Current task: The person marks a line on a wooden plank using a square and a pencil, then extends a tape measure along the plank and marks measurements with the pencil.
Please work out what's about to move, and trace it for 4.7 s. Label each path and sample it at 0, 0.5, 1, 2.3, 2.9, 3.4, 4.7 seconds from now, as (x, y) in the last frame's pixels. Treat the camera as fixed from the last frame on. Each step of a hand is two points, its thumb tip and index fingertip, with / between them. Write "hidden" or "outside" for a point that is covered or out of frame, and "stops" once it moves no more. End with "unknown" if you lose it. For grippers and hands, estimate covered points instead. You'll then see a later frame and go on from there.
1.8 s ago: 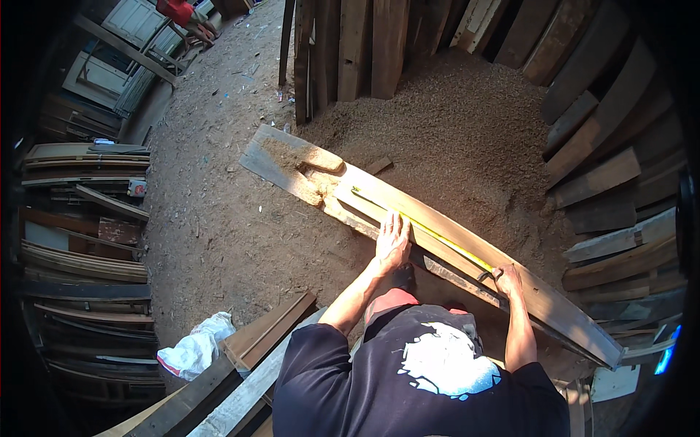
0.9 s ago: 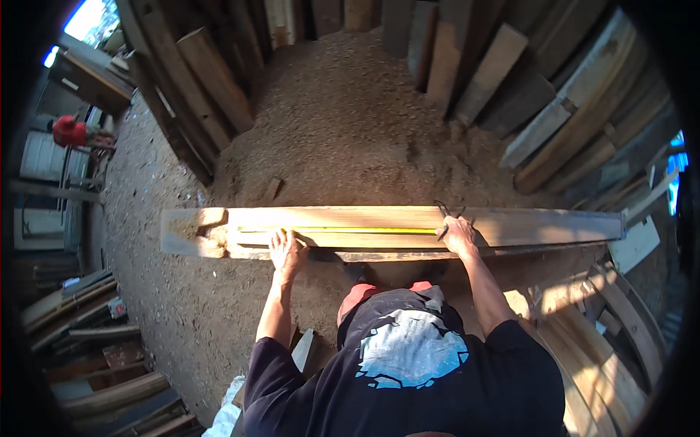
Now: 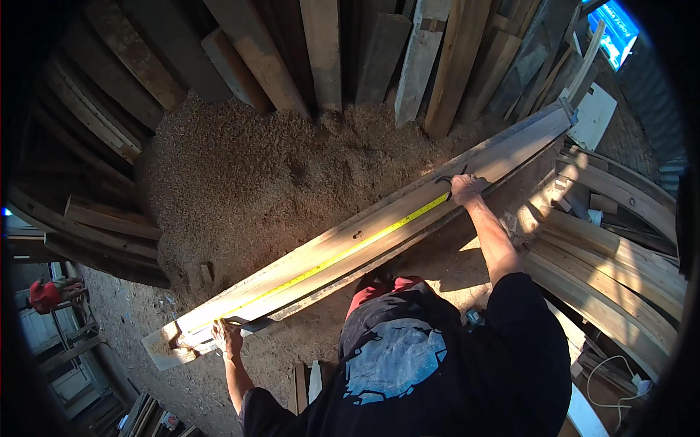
yellow tape measure: (454, 192) (450, 194) (421, 199) (530, 141) (526, 144) (558, 125) (560, 121)
dark pencil: (463, 173) (461, 174) (442, 173) (530, 127) (528, 129) hidden (559, 113)
left hand: (234, 328)/(223, 322) (369, 225)/(365, 219) (400, 211)/(400, 199) (408, 212)/(402, 211) (520, 177)/(509, 153) (508, 176)/(502, 156) (509, 170)/(503, 152)
right hand: (455, 191)/(453, 185) (455, 188)/(452, 189) (445, 187)/(442, 192) (531, 140)/(529, 137) (530, 139)/(527, 137) (556, 122)/(556, 120) (557, 122)/(557, 120)

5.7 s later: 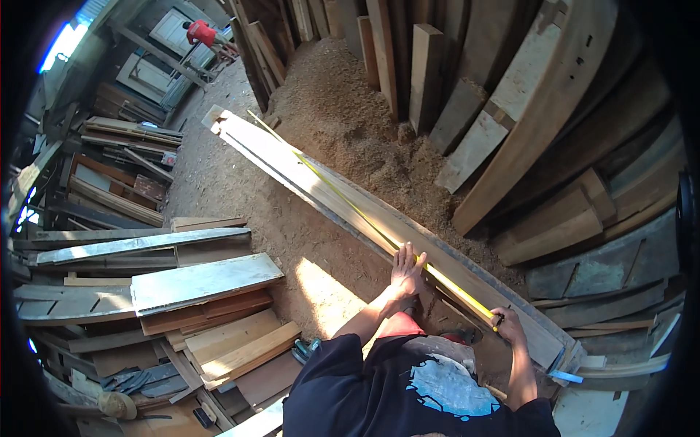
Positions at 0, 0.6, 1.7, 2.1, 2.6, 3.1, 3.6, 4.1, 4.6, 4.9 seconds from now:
yellow tape measure: (499, 320) (451, 311) (431, 279) (401, 247) (408, 257) (377, 219) (375, 215) (360, 206) (319, 180) (316, 179)
left hand: (421, 273)/(426, 253) (370, 213)/(374, 215) (309, 184)/(314, 191) (351, 204)/(355, 210) (310, 180)/(312, 185) (328, 187)/(325, 198) (329, 186)/(324, 196) (307, 175)/(292, 170) (274, 154)/(268, 143) (271, 150)/(270, 142)
right hand: (493, 321)/(495, 314) (444, 316)/(447, 310) (434, 281)/(436, 274) (397, 248)/(402, 241) (411, 259)/(416, 255) (372, 218)/(377, 217) (371, 213)/(374, 212) (360, 206)/(365, 207) (343, 189)/(348, 190) (352, 190)/(355, 191)

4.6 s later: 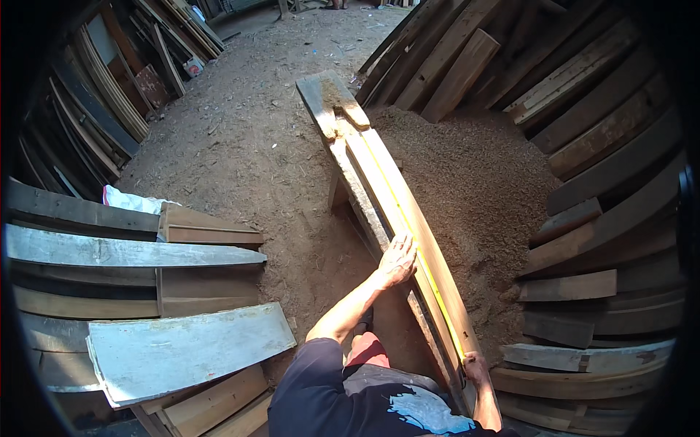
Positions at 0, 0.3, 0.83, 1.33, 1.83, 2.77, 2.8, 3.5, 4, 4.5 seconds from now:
yellow tape measure: (468, 362) (468, 360) (465, 355) (463, 352) stops
left hand: (415, 267)/(416, 243) (412, 256)/(417, 240) (416, 254)/(415, 252) (415, 258)/(407, 224) (414, 257)/(406, 227) (413, 254)/(404, 227) (412, 254)/(404, 227) (405, 242)/(402, 227) stops

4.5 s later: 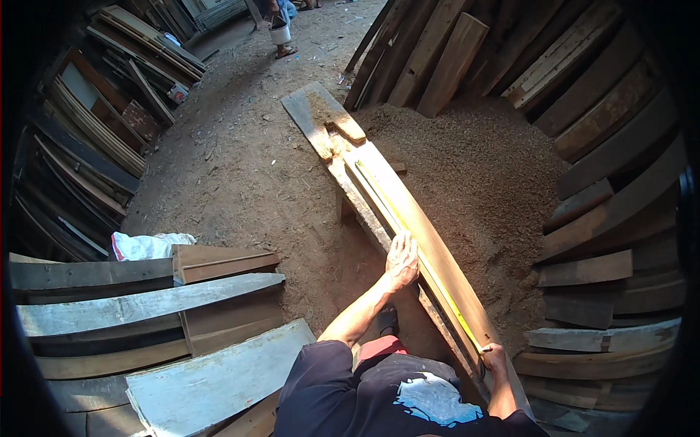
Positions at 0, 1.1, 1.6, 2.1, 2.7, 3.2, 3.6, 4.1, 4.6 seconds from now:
yellow tape measure: (486, 352) (501, 386) (515, 418) (509, 419) (502, 401) (506, 417) outside outside outside
dark pencil: hidden (506, 384) (516, 416) (511, 416) (514, 403) (520, 418) outside outside outside
left hand: (417, 256)/(413, 240) (397, 248)/(401, 234) (388, 239)/(388, 229) (411, 243)/(412, 230) (498, 392)/(501, 390) (495, 388)/(499, 387) (488, 388)/(495, 386) (484, 389)/(492, 388) (516, 423)/(516, 418)
right hand: (483, 354)/(484, 354) (493, 386)/(493, 385) (504, 415)/(505, 415) (502, 416)/(502, 414) (506, 405)/(505, 403) (511, 422)/(512, 419) outside outside outside

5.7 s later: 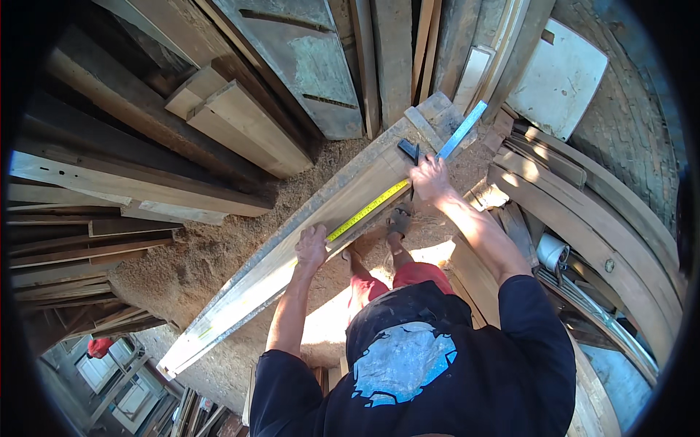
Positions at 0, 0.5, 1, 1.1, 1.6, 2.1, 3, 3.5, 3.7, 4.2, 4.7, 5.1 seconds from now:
yellow tape measure: (417, 179) (418, 178) (417, 177) (418, 177) (418, 176) (414, 206) (408, 276) (432, 159) (423, 140) (428, 142) stops
dark pencil: (417, 162) (419, 163) (420, 164) (421, 164) (420, 163) (412, 191) hidden hidden (445, 120) (451, 163) (438, 160) (439, 164)
long light wooden plank: (276, 273) (276, 273) (276, 273) (276, 273) (276, 273) (276, 273) (276, 273) (276, 273) (276, 273) (267, 274) (256, 269) (258, 267)
left hand: (325, 242)/(322, 235) (325, 243)/(321, 236) (325, 242)/(321, 237) (325, 241)/(321, 237) (326, 241)/(321, 238) (342, 244)/(336, 241) (388, 286)/(384, 281) (351, 241)/(325, 206) (352, 239)/(325, 202) (343, 242)/(324, 199) (333, 243)/(319, 194) (336, 244)/(320, 195)
right hand: (415, 180)/(413, 174) (417, 178)/(414, 172) (419, 180)/(415, 173) (419, 179)/(415, 173) (420, 177)/(415, 172) (425, 208)/(417, 200) (407, 277)/(410, 266) (425, 146)/(439, 144) (422, 127)/(435, 123) (448, 167)/(459, 163) (427, 164)/(442, 170) (434, 167)/(440, 172)

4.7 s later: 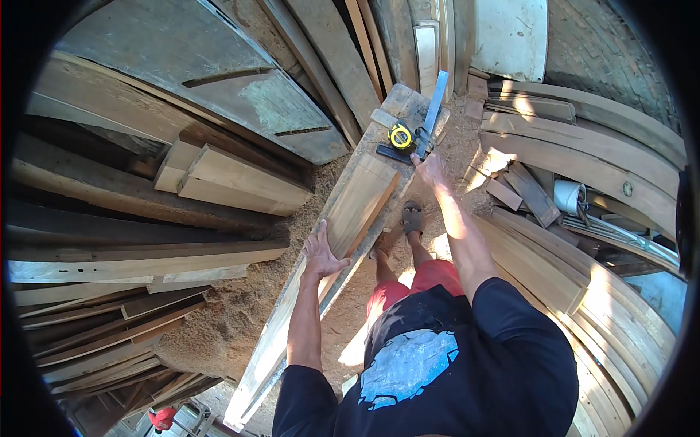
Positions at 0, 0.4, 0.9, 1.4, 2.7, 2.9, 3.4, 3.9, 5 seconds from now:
yellow tape measure: (400, 138) (400, 138) (400, 138) (400, 138) (385, 177) (394, 172) (389, 159) (405, 140) (278, 317)
dark pencil: (422, 150) (425, 153) (440, 159) (430, 165) hidden hidden hidden hidden hidden
long light wooden plank: (291, 307) (290, 305) (297, 303) (309, 311) (283, 325) (275, 325) (265, 334) (271, 353) (256, 382)
left hand: (348, 263)/(320, 221) (351, 263)/(322, 222) (359, 260)/(327, 223) (370, 266)/(342, 232) (303, 304)/(289, 297) (303, 298)/(289, 291) (295, 286)/(295, 283) (312, 297)/(298, 288) (349, 363)/(338, 362)
right hand: (412, 157)/(430, 158) (420, 158)/(428, 160) (428, 157)/(430, 159) (426, 170)/(431, 168) (386, 186)/(385, 153) (392, 180)/(395, 140) (388, 166)/(385, 132) (405, 148)/(398, 118) (285, 320)/(280, 308)

